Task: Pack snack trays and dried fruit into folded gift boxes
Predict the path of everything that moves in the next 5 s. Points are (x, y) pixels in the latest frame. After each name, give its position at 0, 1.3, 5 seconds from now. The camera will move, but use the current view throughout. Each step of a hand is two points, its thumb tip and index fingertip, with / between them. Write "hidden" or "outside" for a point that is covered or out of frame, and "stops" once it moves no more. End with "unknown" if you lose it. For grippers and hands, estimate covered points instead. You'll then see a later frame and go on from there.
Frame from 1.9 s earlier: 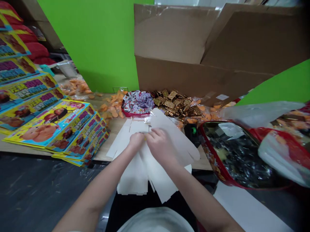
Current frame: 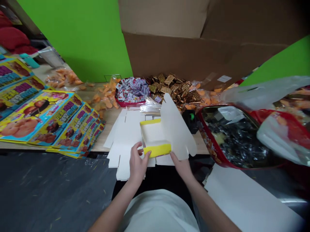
white and yellow folding gift box: (161, 135) (152, 138) (151, 136)
left hand: (147, 151)/(145, 146) (153, 161)/(158, 153) (171, 153)/(171, 148)
right hand: (171, 153)/(172, 147) (179, 155)/(173, 149) (246, 161)/(224, 155)

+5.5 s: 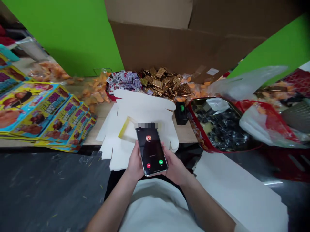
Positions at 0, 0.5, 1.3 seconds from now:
right hand: (162, 148)/(149, 149) (155, 161)/(148, 154) (154, 163)/(147, 154)

